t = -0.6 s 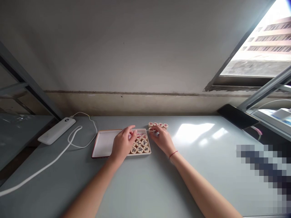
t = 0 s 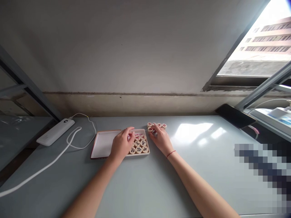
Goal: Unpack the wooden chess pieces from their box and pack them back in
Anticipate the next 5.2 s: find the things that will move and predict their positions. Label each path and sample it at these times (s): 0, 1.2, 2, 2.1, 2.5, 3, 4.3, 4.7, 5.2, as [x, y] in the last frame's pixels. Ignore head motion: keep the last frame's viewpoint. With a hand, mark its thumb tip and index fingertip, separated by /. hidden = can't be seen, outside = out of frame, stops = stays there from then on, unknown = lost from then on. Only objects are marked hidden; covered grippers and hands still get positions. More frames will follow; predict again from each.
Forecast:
round wooden chess piece, red character: hidden [138, 134] [147, 136] [152, 132] [155, 130] stops
round wooden chess piece, red character: hidden hidden hidden hidden hidden hidden [144, 136] [166, 130] [162, 130]
left hand: [132, 133]/[134, 129] [138, 133]/[138, 134] [143, 139]/[146, 133] [143, 139]/[144, 131] [136, 137]/[137, 134] [135, 138]/[136, 136] [141, 135]/[142, 135] [135, 131]/[137, 128] [143, 138]/[145, 136]
right hand: [151, 132]/[151, 130] [143, 138]/[141, 133] [145, 138]/[145, 139] [152, 134]/[151, 134] [157, 134]/[157, 133] [157, 133]/[157, 132] [143, 138]/[142, 134] [165, 130]/[166, 133] [154, 133]/[153, 134]

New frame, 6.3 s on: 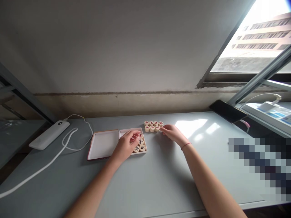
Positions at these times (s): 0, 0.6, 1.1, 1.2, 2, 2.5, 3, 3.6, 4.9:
round wooden chess piece, red character: hidden hidden hidden hidden hidden [140, 135] [141, 136] [167, 124] [162, 129]
left hand: [139, 137]/[141, 134] [138, 138]/[142, 136] [139, 138]/[142, 138] [139, 138]/[142, 138] [139, 138]/[142, 138] [132, 136]/[134, 136] [141, 136]/[139, 138] [135, 133]/[134, 132] unknown
right hand: [160, 129]/[163, 133] [157, 129]/[158, 129] [159, 134]/[157, 130] [160, 135]/[157, 130] [159, 131]/[155, 126] [147, 136]/[141, 132] [145, 138]/[138, 135] [165, 124]/[166, 125] [163, 128]/[168, 134]

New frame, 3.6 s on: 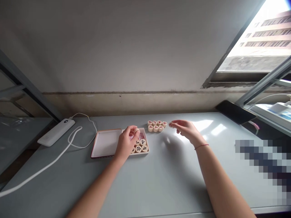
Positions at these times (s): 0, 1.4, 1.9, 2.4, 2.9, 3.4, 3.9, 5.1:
round wooden chess piece, red character: [171, 124] [166, 129] stops
round wooden chess piece, black character: hidden hidden hidden hidden hidden [136, 141] [153, 138] [150, 135]
right hand: [169, 123]/[169, 124] [167, 128]/[171, 134] [167, 132]/[170, 135] [156, 136]/[155, 136] [141, 155]/[143, 142] [139, 146]/[139, 143] [155, 137]/[161, 142] [149, 136]/[150, 133]

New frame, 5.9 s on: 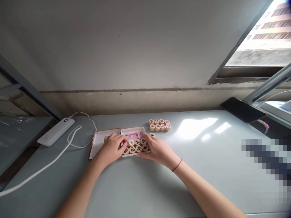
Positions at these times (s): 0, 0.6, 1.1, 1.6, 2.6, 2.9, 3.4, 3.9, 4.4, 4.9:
round wooden chess piece, black character: [126, 144] [137, 142] [140, 143] [154, 134] [154, 133] stops
round wooden chess piece, black character: hidden hidden hidden hidden hidden hidden hidden hidden [130, 140] [139, 141]
left hand: [126, 143]/[128, 145] [134, 140]/[135, 138] [137, 142]/[139, 139] [137, 143]/[139, 142] [137, 152]/[138, 138] [137, 152]/[137, 138] [137, 152]/[138, 139] [131, 142]/[134, 139] [131, 139]/[132, 137] [138, 142]/[138, 140]
right hand: [138, 154]/[144, 142] [139, 145]/[141, 147] [141, 143]/[146, 149] [156, 135]/[161, 140] [153, 136]/[156, 137] [152, 135]/[157, 138] [151, 134]/[157, 139] [142, 144]/[144, 140] [142, 144]/[142, 141] [141, 143]/[143, 148]

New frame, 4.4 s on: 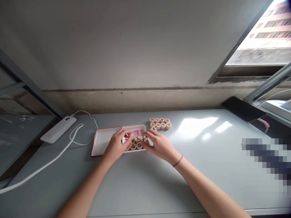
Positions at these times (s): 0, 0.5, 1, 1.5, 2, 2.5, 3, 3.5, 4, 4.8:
round wooden chess piece, black character: [130, 138] [140, 139] [153, 133] [160, 132] [159, 131] [159, 131] [159, 131] [159, 131] [159, 131] hidden
round wooden chess piece, black character: hidden hidden hidden hidden hidden hidden [133, 138] [141, 139] [159, 127] [159, 129]
left hand: [132, 136]/[133, 135] [139, 139]/[138, 138] [132, 137]/[133, 136] [132, 140]/[135, 141] [132, 141]/[135, 141] [130, 140]/[131, 138] [132, 138]/[133, 138] [139, 138]/[140, 135] [137, 142]/[139, 137] [138, 145]/[139, 135]
right hand: [142, 141]/[142, 139] [141, 140]/[143, 145] [153, 134]/[157, 139] [160, 132]/[172, 135] [160, 135]/[167, 137] [158, 134]/[167, 137] [152, 136]/[159, 139] [142, 143]/[149, 147] [161, 128]/[168, 134] [162, 135]/[168, 138]

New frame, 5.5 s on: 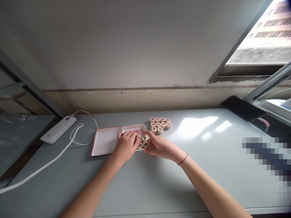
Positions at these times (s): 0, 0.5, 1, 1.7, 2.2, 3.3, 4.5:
round wooden chess piece, black character: hidden [140, 136] [145, 137] [167, 132] [165, 132] [167, 130] [166, 129]
left hand: [138, 139]/[139, 138] [139, 136]/[140, 136] [136, 135]/[138, 133] [140, 141]/[140, 134] [142, 144]/[143, 138] [141, 146]/[144, 141] [144, 142]/[148, 139]
right hand: [147, 150]/[144, 138] [143, 143]/[144, 142] [146, 136]/[147, 140] [169, 134]/[171, 137] [161, 129]/[168, 135] [167, 134]/[174, 139] [150, 148]/[144, 135]

